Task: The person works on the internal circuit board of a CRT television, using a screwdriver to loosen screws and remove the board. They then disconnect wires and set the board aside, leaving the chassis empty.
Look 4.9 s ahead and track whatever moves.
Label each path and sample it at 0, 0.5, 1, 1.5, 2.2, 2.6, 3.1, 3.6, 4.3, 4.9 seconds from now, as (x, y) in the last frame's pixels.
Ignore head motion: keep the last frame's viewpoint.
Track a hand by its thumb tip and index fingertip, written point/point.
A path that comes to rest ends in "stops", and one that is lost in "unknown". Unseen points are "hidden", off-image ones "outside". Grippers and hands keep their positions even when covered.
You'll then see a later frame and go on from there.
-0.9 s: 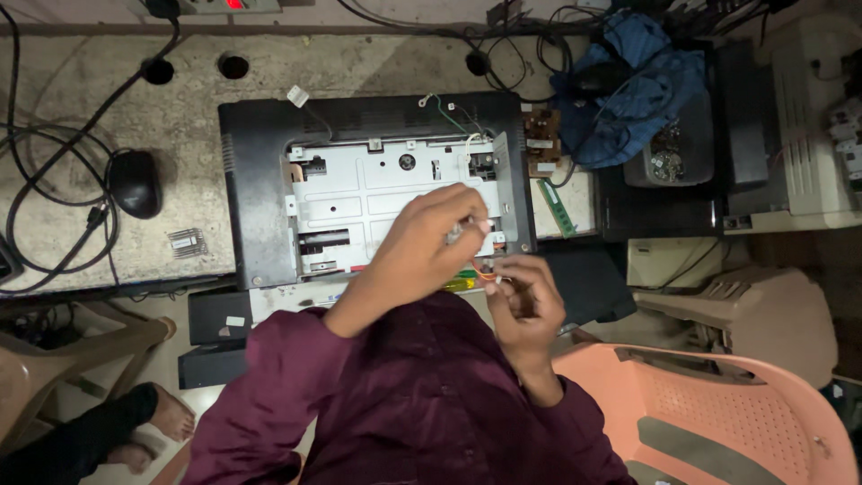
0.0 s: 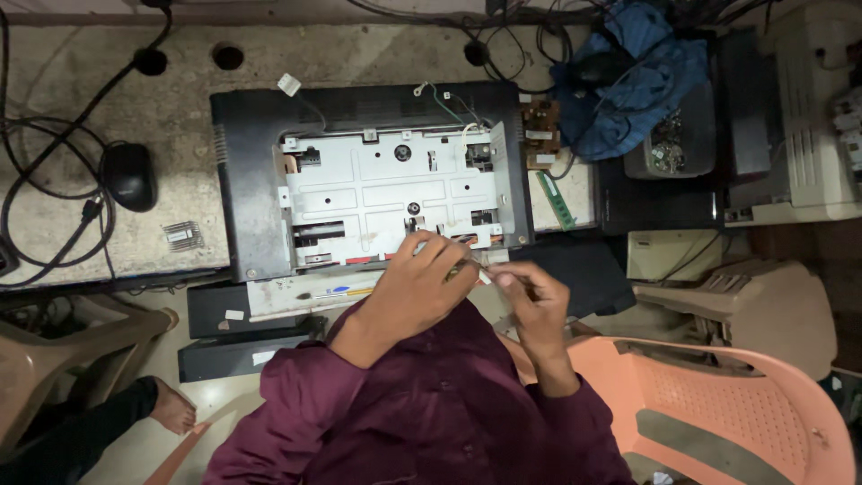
bundle of colored wires with white connectors: (480, 269) (465, 247) (481, 247) (465, 256) (466, 261) (465, 259) (473, 249) (471, 259) (468, 256) (465, 255)
left hand: (476, 284)/(473, 269) (476, 243)/(460, 238) (500, 245)/(467, 226) (468, 305)/(485, 268) (463, 300)/(477, 276) (459, 297)/(471, 272) (455, 287)/(456, 277) (442, 291)/(459, 277) (446, 299)/(463, 275) (437, 308)/(462, 274)
right hand: (499, 273)/(493, 267) (470, 306)/(461, 285) (456, 307)/(453, 293) (448, 310)/(447, 292) (480, 278)/(503, 251) (471, 290)/(485, 280) (536, 244)/(544, 256) (489, 289)/(500, 286) (460, 261)/(468, 260) (467, 281)/(470, 270)

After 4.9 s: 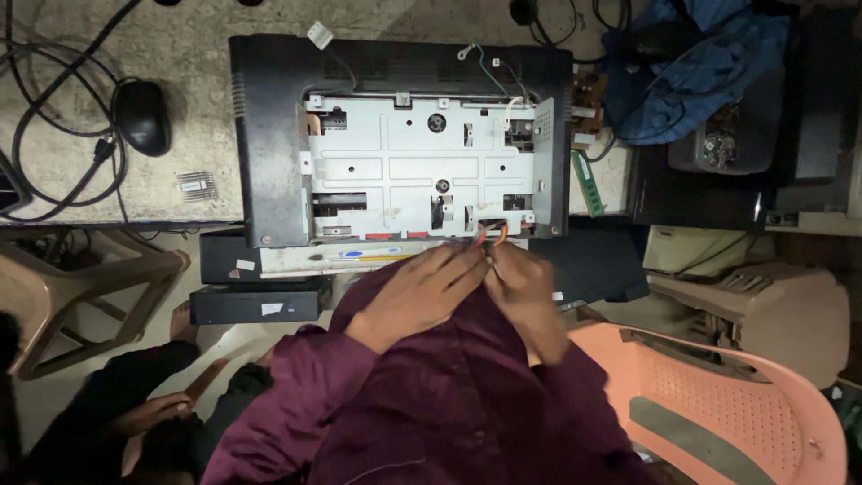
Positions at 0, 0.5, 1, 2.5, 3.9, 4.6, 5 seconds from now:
black device casing with metal chassis: (401, 140) (401, 140) (406, 147) (404, 151) (479, 144) (482, 145) (469, 141)
bundle of colored wires with white connectors: (490, 240) (489, 263) stops
left hand: (455, 292)/(487, 261) (301, 194)/(278, 203) (317, 203)/(302, 214) (272, 139)/(294, 109) (333, 106)/(318, 47) (342, 101)/(327, 42) (303, 104)/(297, 52)
right hand: (487, 267)/(492, 256) (544, 180)/(568, 194) (534, 174)/(538, 177) (535, 126)/(535, 128) (625, 159)/(622, 131) (628, 154)/(617, 135) (619, 153)/(616, 124)

